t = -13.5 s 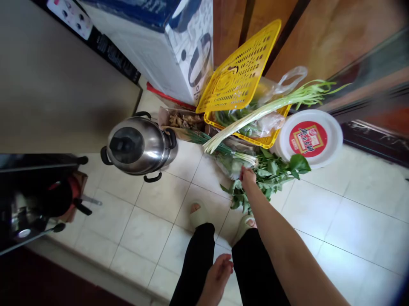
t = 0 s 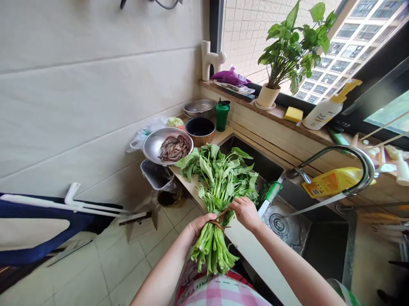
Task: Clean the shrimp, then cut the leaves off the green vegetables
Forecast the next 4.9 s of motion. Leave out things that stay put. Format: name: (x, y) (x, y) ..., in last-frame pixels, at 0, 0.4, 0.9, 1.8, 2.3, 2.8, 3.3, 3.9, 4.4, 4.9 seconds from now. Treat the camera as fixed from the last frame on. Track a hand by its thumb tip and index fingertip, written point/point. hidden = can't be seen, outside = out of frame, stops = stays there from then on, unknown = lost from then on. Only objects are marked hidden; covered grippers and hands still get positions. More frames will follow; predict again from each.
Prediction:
bunch of leafy green vegetables: (219, 194) (219, 193) (218, 193) (218, 192) (217, 192) (222, 187) (240, 159) (241, 156) (236, 170) (244, 175)
brown vegetable tie: (218, 223) (214, 219) (208, 224) (207, 223) (214, 226) (217, 207) (234, 181) (230, 168) (229, 185) (234, 188)
left hand: (216, 216)/(225, 223) (211, 208)/(224, 223) (207, 233)/(207, 215) (213, 241)/(211, 223) (211, 235)/(218, 236) (219, 223)/(224, 216) (234, 190)/(230, 181) (230, 177)/(227, 171) (234, 193)/(227, 185) (227, 188)/(231, 185)
right hand: (234, 206)/(232, 211) (223, 223)/(218, 216) (216, 227)/(214, 224) (205, 226)/(209, 222) (211, 218)/(211, 219) (217, 208)/(216, 208) (236, 178)/(234, 179) (237, 171)/(236, 170) (239, 189)/(240, 189) (239, 199)/(240, 187)

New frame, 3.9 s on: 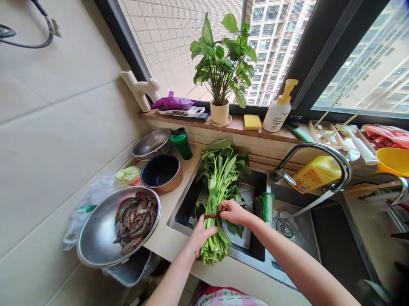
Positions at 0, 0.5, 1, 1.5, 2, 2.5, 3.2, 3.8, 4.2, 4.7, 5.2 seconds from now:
bunch of leafy green vegetables: (220, 191) (221, 207) (227, 210) (226, 211) (226, 212) (228, 211) (230, 211) (230, 211) (231, 213) (232, 213) (230, 216)
brown vegetable tie: (213, 215) (221, 238) (228, 236) (227, 238) (227, 238) (228, 239) (233, 241) (236, 246) (236, 243) (241, 242) (193, 245)
left hand: (218, 229)/(213, 216) (231, 247)/(219, 232) (220, 243)/(224, 234) (218, 241)/(221, 236) (221, 244)/(225, 238) (224, 245)/(227, 240) (228, 246)/(230, 239) (232, 250)/(236, 245) (232, 249)/(235, 244) (234, 250)/(236, 243) (197, 246)/(199, 246)
right hand: (223, 215)/(222, 216) (234, 237)/(236, 237) (240, 249)/(234, 231) (236, 241)/(235, 236) (234, 240)/(232, 244) (237, 247)/(233, 244) (240, 244)/(239, 248) (245, 248)/(245, 252) (245, 250)/(241, 248) (251, 246)/(248, 248) (269, 242)/(263, 242)

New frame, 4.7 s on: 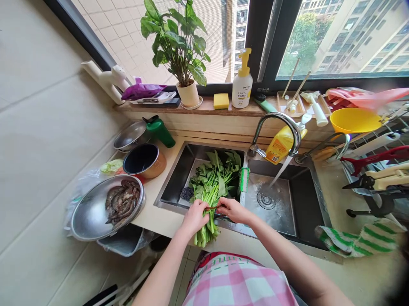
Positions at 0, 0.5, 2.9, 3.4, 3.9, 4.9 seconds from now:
brown vegetable tie: (212, 208) (168, 215) hidden hidden hidden hidden
left hand: (206, 215)/(209, 210) (171, 215)/(176, 216) unknown
right hand: (219, 210)/(216, 212) (228, 202)/(226, 204) (185, 305)/(190, 304) (215, 287)/(218, 279) (271, 162)/(268, 163) (278, 160)/(277, 162)

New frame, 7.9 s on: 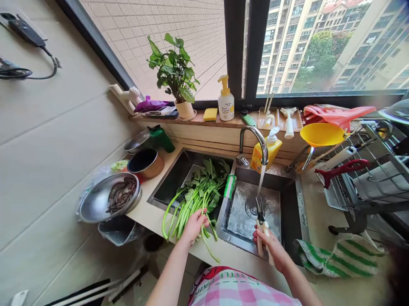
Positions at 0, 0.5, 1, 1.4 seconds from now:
cream-handled kitchen scissors: (262, 224) (266, 237) (260, 234) (262, 230)
single green vegetable stalk: (203, 221) (232, 215) (240, 212) (243, 215)
left hand: (208, 214)/(208, 210) (231, 204)/(233, 201) (244, 209)/(237, 197) (248, 212)/(242, 200)
right hand: (257, 229)/(254, 228) (262, 242)/(260, 240) (257, 240)/(258, 241) (259, 236)/(261, 241)

